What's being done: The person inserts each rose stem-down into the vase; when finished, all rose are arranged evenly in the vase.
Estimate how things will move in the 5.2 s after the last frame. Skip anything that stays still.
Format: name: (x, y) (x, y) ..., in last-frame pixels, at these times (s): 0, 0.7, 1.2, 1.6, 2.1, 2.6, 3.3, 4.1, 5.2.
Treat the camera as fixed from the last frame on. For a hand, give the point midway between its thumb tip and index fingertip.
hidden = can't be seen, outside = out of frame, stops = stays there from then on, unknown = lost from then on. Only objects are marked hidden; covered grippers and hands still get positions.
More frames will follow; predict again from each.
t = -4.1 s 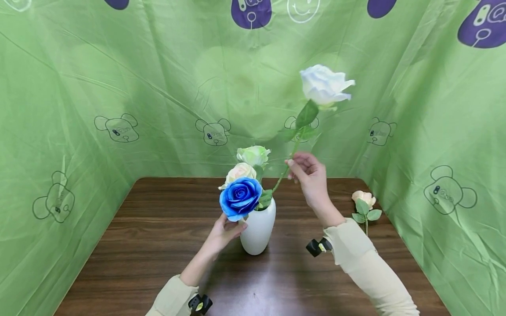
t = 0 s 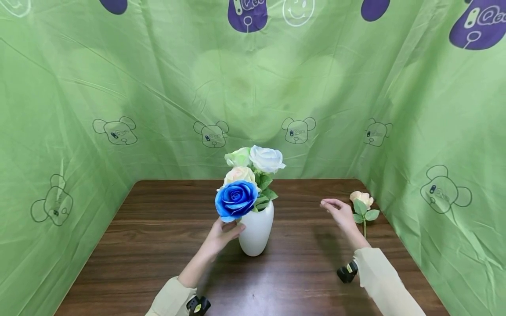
peach rose: (361, 199) (361, 199) (361, 199) (361, 200) (347, 197) (340, 180) (332, 154) (357, 121) (275, 146)
right hand: (322, 202) (356, 217) (368, 230) (364, 235) (352, 230) (335, 217) (322, 202) (319, 174) (269, 199)

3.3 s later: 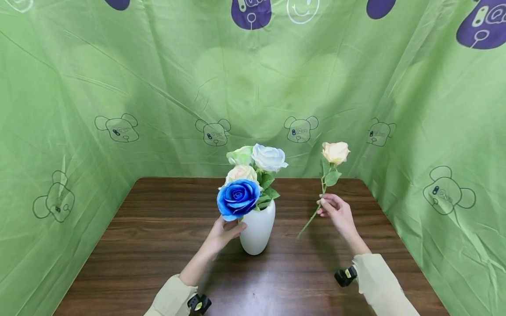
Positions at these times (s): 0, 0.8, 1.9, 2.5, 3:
peach rose: (335, 154) (365, 121) (278, 146) (282, 160) (269, 168)
right hand: (323, 201) (321, 174) (270, 198) (274, 190) (265, 193)

